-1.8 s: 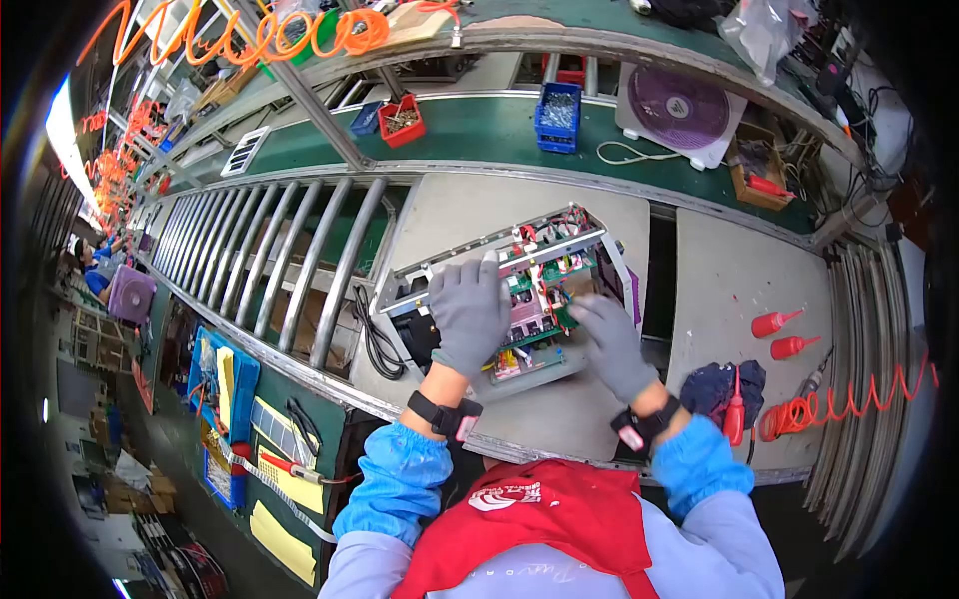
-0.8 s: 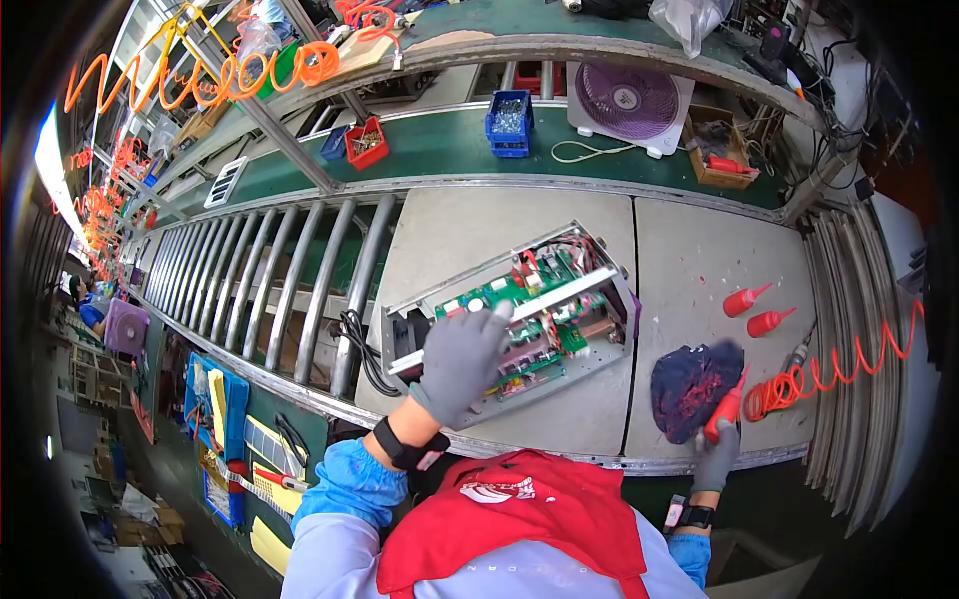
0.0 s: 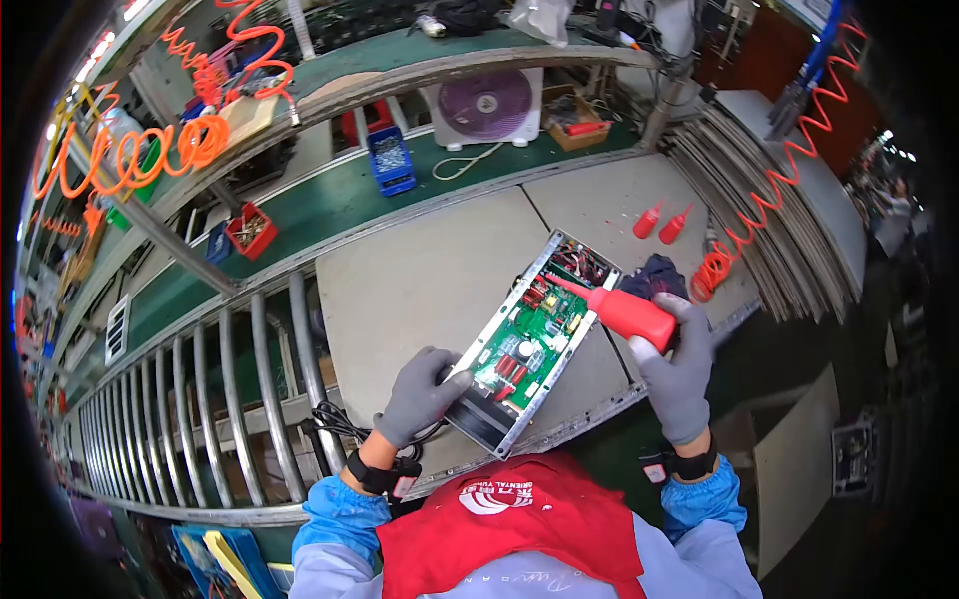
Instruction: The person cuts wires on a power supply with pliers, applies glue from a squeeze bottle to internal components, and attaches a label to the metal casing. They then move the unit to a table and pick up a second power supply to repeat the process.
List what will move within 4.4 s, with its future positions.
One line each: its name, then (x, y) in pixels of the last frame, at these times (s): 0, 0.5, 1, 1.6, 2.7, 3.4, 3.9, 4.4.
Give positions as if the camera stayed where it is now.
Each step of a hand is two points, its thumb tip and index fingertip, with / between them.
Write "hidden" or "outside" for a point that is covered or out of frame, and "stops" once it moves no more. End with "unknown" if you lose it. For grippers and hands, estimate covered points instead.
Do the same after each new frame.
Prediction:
open metal power supply unit: (527, 341) (493, 350) (491, 344) (493, 342) (496, 340) (501, 338) (507, 337) (513, 339)
red glue squeeze bottle: (626, 313) (564, 332) (525, 304) (498, 308) (504, 295) (513, 284) (533, 280) (530, 278)
left hand: (466, 378)/(458, 358) (444, 417)/(438, 388) (441, 414)/(435, 384) (448, 410)/(442, 380) (452, 406)/(446, 379) stops
right hand: (640, 342)/(662, 303) (569, 355)/(599, 319) (531, 318)/(551, 286) (507, 327)/(515, 298) (510, 309)/(520, 278) (520, 296)/(534, 267) (540, 291)/(557, 264) (540, 295)/(550, 261)

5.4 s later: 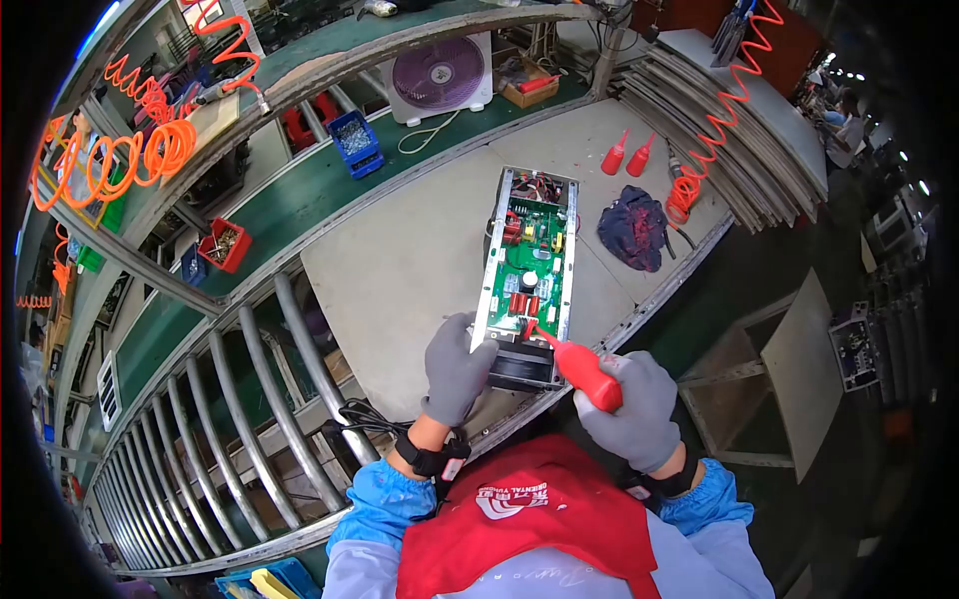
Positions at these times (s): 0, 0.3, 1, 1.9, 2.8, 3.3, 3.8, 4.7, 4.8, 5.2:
open metal power supply unit: (529, 277) (528, 280) (528, 276) (527, 273) (525, 279) (512, 284) (512, 286) (455, 294) (468, 284) (487, 288)
red glue squeeze bottle: (584, 371) (570, 380) (563, 384) (500, 378) (598, 368) (655, 265) (647, 262) stops
left hand: (490, 342)/(477, 321) (485, 344)/(473, 322) (486, 344)/(476, 326) (473, 331)/(470, 326) (471, 337)/(466, 327) (485, 347)/(468, 333) (486, 340)/(468, 327) (481, 348)/(467, 350) (489, 319)/(471, 324) (487, 475)/(478, 476)
right hand: (588, 390)/(605, 366) (564, 401)/(585, 380) (552, 410)/(569, 393) (471, 425)/(464, 397) (586, 407)/(624, 386) (674, 267)/(665, 272) (562, 386)/(539, 362) (579, 342)/(567, 338) (575, 310)/(554, 298) (596, 307)/(575, 300)

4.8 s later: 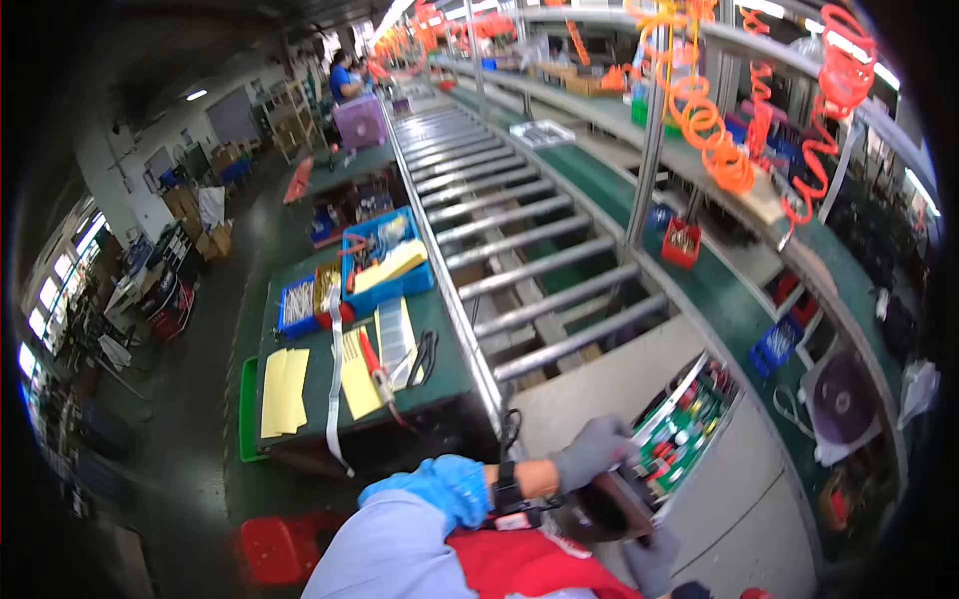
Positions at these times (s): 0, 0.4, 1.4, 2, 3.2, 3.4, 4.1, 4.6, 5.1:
metal tweezers: hidden hidden (378, 386) (350, 367) (537, 509) (554, 510) (562, 507) (549, 518) (458, 460)
tiny round sticker: hidden hidden hidden hidden (555, 493) (571, 497) (581, 497) hidden hidden
left hand: (635, 452)/(632, 441) (496, 448)/(495, 443) (374, 400)/(384, 390) (340, 391)/(345, 375) (460, 452)/(481, 444) (519, 491)/(537, 486) (551, 499)/(575, 492) (556, 496)/(578, 493) (396, 424)/(404, 416)
right hand: (623, 544)/(637, 527) (618, 568)/(630, 550) (374, 392)/(377, 395) (349, 367)/(353, 373) (526, 514)/(537, 513) (539, 515)/(553, 515) (548, 512)/(553, 517) (533, 523)/(548, 525) (464, 475)/(461, 466)

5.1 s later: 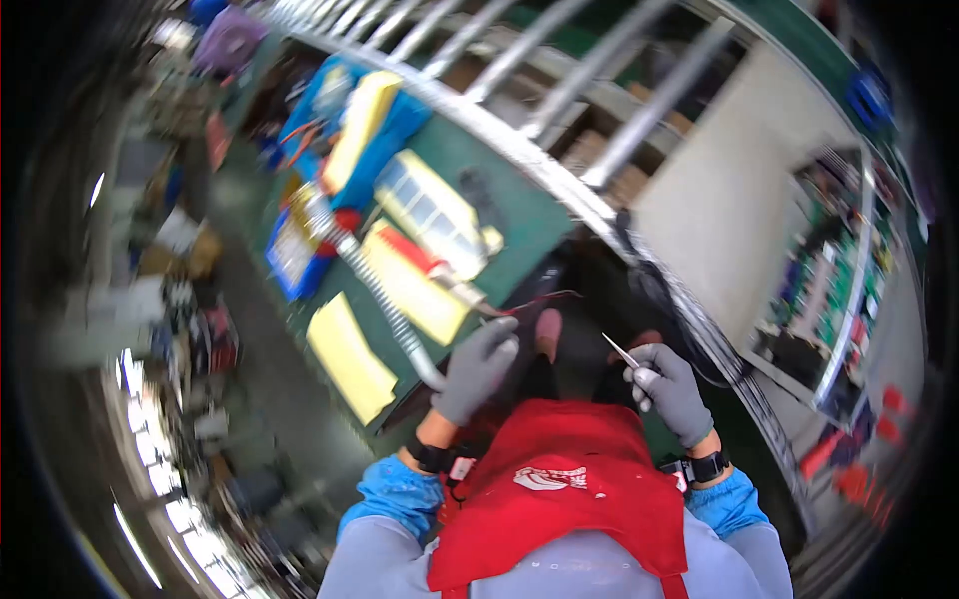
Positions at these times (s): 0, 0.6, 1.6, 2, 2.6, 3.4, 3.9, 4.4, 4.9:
open metal power supply unit: (824, 285) (824, 285) (824, 285) (824, 285) (823, 258) (836, 269) (831, 245) (848, 213) (857, 219)
metal tweezers: (622, 353) (425, 373) (419, 374) (696, 480) hidden hidden hidden (924, 381) (853, 364)
small barcode sticker: hidden hidden (400, 359) (689, 445) hidden hidden hidden hidden (850, 341)
left hand: (511, 346)/(511, 322) (414, 362)/(405, 340) (416, 365)/(404, 341) (462, 345)/(459, 321) (827, 367)/(836, 330) (844, 387)/(841, 347) (844, 356)/(847, 325) (872, 291)/(875, 264) (848, 348)/(873, 322)
right hand: (641, 374)/(629, 359) (427, 381)/(430, 376) (423, 387)/(426, 376) (687, 518)/(690, 485) unknown

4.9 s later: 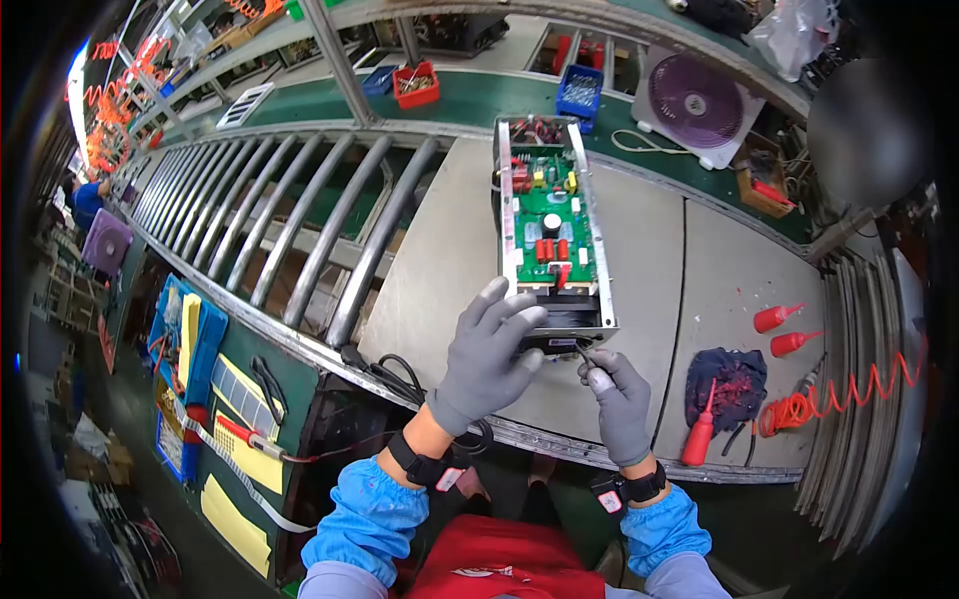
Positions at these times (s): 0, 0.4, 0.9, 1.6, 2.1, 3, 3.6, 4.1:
open metal power supply unit: (551, 232) (554, 234) (552, 236) (542, 230) (531, 245) (486, 242) (550, 244) (544, 245)
metal tweezers: (586, 358) (589, 352) (586, 351) (619, 403) (660, 432) (593, 390) (667, 417) (527, 446)
left hand: (535, 355)/(541, 312) (543, 352)/(538, 319) (548, 350)/(537, 319) (606, 340)/(573, 304) (550, 327)/(542, 263) (523, 350)/(511, 302) (522, 316)/(524, 279) (416, 440)/(408, 424)
right hand: (592, 376)/(585, 358) (594, 367)/(587, 350) (590, 364)/(584, 348) (625, 420)/(621, 404) (664, 450)/(659, 432) (600, 412)/(595, 394) (670, 435)/(665, 416) (546, 454)/(527, 440)

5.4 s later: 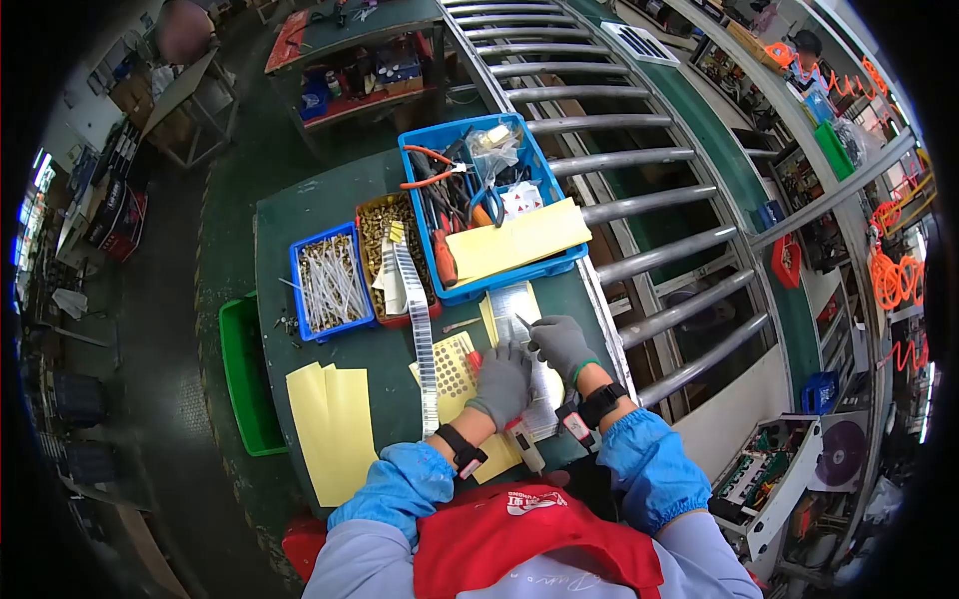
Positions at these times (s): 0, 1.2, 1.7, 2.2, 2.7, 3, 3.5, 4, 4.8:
metal tweezers: (526, 325) (517, 321) (643, 379) (748, 532) (781, 565) (793, 559) (805, 529) (808, 488) (807, 497)
silver rectangular label: (514, 322) (507, 325) (642, 342) (768, 504) (784, 562) (795, 548) (795, 525) (797, 488) (797, 486)
left hand: (528, 388)/(522, 356) (529, 383)/(524, 351) (563, 361)/(561, 350) (764, 499)/(756, 497) (795, 565)/(791, 563) (800, 545)/(794, 543) (799, 520)/(791, 518) (800, 481)/(791, 476) (796, 483)/(791, 473)
right hand: (534, 338)/(529, 334) (526, 328)/(522, 324) (647, 402)/(648, 385) (743, 547)/(752, 532) (792, 564)/(783, 556) (805, 551)/(798, 538) (801, 533)/(802, 518) (801, 495)/(806, 481) (806, 497)/(811, 487)

